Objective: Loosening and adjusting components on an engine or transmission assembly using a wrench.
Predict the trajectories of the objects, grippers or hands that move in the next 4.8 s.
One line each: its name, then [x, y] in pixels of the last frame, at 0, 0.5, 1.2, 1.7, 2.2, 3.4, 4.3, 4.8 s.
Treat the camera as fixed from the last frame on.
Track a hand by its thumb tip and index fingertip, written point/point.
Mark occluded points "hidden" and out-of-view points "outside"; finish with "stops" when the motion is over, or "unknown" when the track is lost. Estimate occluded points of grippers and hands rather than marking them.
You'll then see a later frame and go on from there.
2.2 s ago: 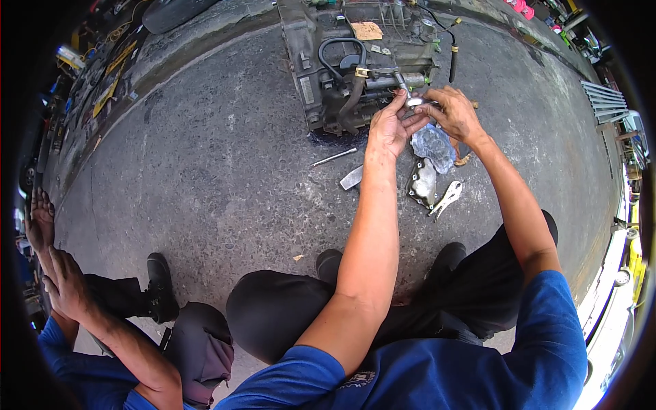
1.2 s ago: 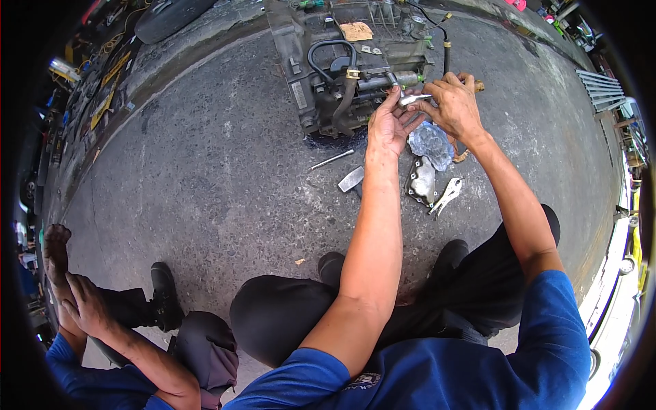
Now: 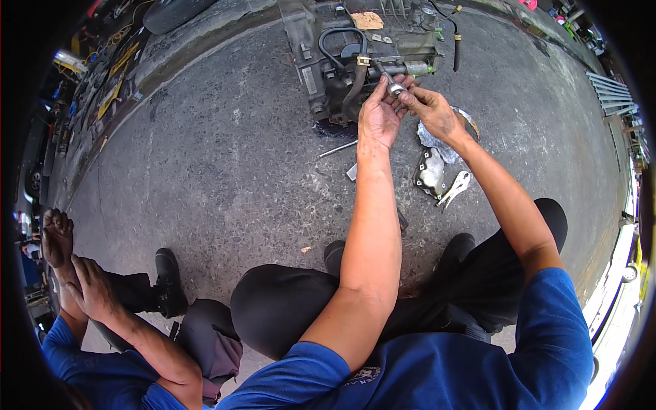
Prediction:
left hand: [382, 77]/[401, 76] [381, 76]/[397, 78] [377, 82]/[392, 84] [374, 86]/[391, 86] [376, 85]/[388, 85] [379, 95]/[389, 100] [370, 93]/[376, 92] [370, 91]/[381, 90]
right hand: [402, 99]/[401, 99] [405, 98]/[411, 86] [403, 102]/[410, 87] [395, 108]/[395, 113] [399, 110]/[405, 100] [400, 112]/[409, 101] [401, 107]/[415, 101] [408, 103]/[417, 95]

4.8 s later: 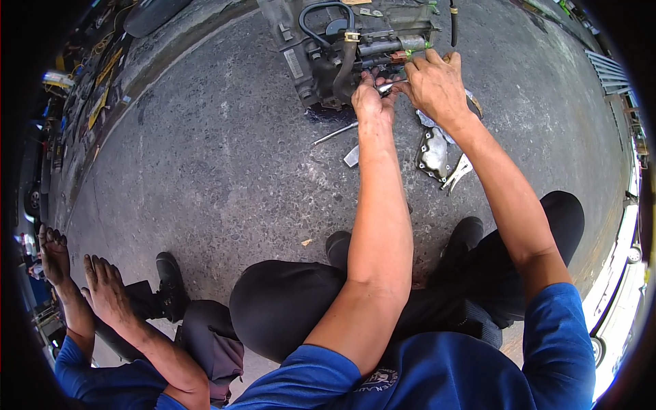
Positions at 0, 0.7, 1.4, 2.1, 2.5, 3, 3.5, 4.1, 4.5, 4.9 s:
chrome ratchet wrench with socket and yellow handle: [402, 82] [420, 86] [427, 84] [421, 84] [424, 80] [421, 86] [420, 87] [422, 79] [425, 77] [420, 90]
left hand: [363, 70]/[375, 68] [384, 74]/[387, 68] [389, 71]/[391, 65] [384, 73]/[384, 65] [387, 72]/[388, 65] [380, 74]/[381, 68] [383, 75]/[385, 66] [382, 71]/[387, 63] [384, 68]/[388, 62] [378, 74]/[389, 68]
right hand: [405, 80]/[414, 71] [423, 90]/[434, 82] [426, 89]/[443, 89] [423, 87]/[441, 80] [427, 82]/[443, 71] [423, 92]/[441, 83] [415, 92]/[435, 92] [425, 82]/[444, 74] [424, 83]/[446, 75] [421, 96]/[442, 92]

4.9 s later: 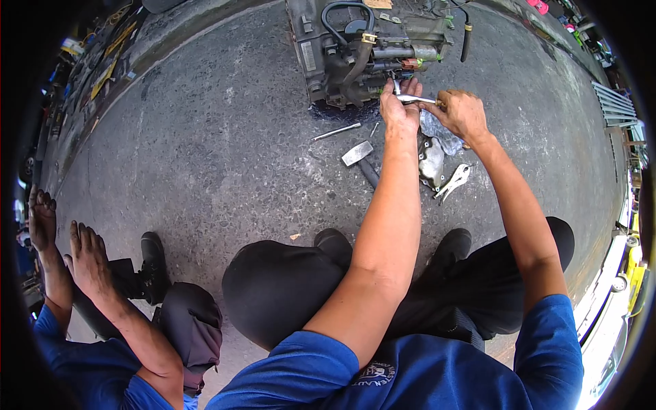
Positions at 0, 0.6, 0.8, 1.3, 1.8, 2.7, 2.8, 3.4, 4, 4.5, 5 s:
chrome ratchet wrench with socket and yellow handle: [425, 100] [422, 105] [430, 92] [430, 89] [431, 91] [428, 97] [425, 99] [427, 86] [432, 95] [425, 91] [419, 104]
right hand: [426, 106]/[446, 105] [419, 104]/[427, 115] [430, 97]/[448, 97] [431, 95]/[454, 92] [428, 95]/[453, 95] [429, 100]/[451, 99] [422, 102]/[440, 110] [433, 84]/[443, 83] [426, 97]/[452, 95] [424, 100]/[449, 97] [412, 104]/[424, 113]

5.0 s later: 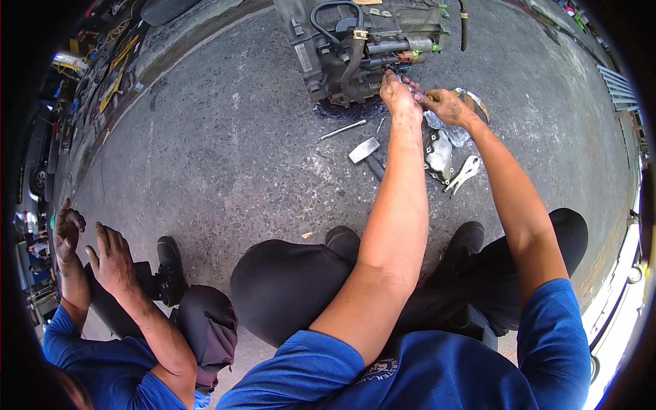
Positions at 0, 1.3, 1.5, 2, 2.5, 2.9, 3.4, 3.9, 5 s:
chrome ratchet wrench with socket and yellow handle: [421, 96] [428, 82] [433, 86] [432, 81] [432, 88] [430, 84] [433, 82] [433, 83] [430, 88]
right hand: [414, 96]/[428, 105] [425, 86]/[444, 78] [428, 92]/[446, 87] [430, 84]/[447, 79] [423, 94]/[442, 91] [424, 89]/[442, 85] [427, 88]/[453, 82] [427, 90]/[454, 83] [425, 95]/[452, 90]

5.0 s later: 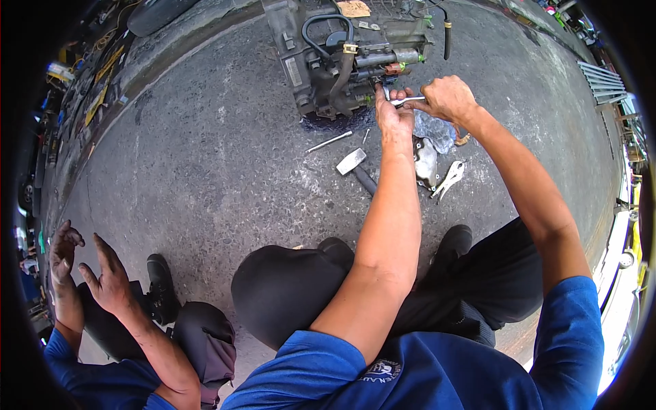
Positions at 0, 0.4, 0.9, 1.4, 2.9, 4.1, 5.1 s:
chrome ratchet wrench with socket and yellow handle: [416, 98] [412, 100] [409, 86] [417, 91] [393, 97] stops
left hand: [373, 85]/[386, 89] [370, 81]/[380, 79] [371, 81]/[386, 82] [373, 78]/[386, 78] [351, 83]/[362, 82] [355, 79]/[366, 76] [353, 78]/[371, 77]
right hand: [411, 105]/[437, 99] [404, 105]/[423, 106] [408, 91]/[425, 82] [411, 99]/[438, 92] [386, 100]/[407, 100] [399, 95]/[411, 91] [394, 103]/[413, 101]

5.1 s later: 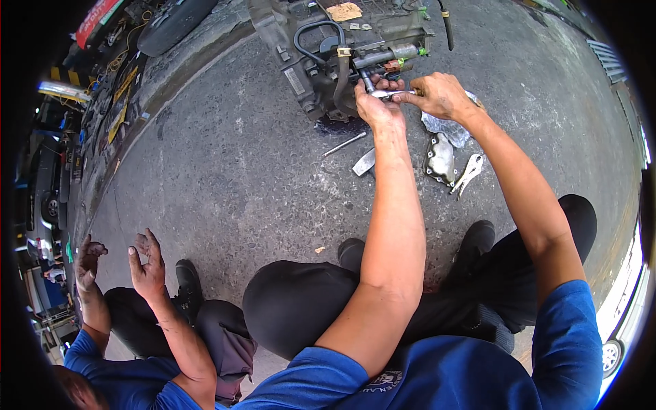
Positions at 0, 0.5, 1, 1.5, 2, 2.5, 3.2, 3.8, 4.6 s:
chrome ratchet wrench with socket and yellow handle: [402, 92] [404, 101] [405, 85] [403, 89] [403, 78] [413, 99] [405, 65] [415, 75] [409, 95]
left hand: [358, 80]/[374, 77] [364, 81]/[382, 77] [364, 77]/[373, 76] [365, 82]/[373, 82] [362, 64]/[385, 61] [362, 62]/[387, 66] [361, 68]/[382, 64] [367, 58]/[387, 70] [363, 56]/[383, 69]
right hand: [399, 100]/[420, 96] [394, 102]/[402, 110] [403, 88]/[425, 81] [402, 95]/[425, 89] [399, 83]/[421, 89] [392, 101]/[391, 108] [400, 71]/[420, 52] [407, 86]/[425, 77] [392, 99]/[392, 104]

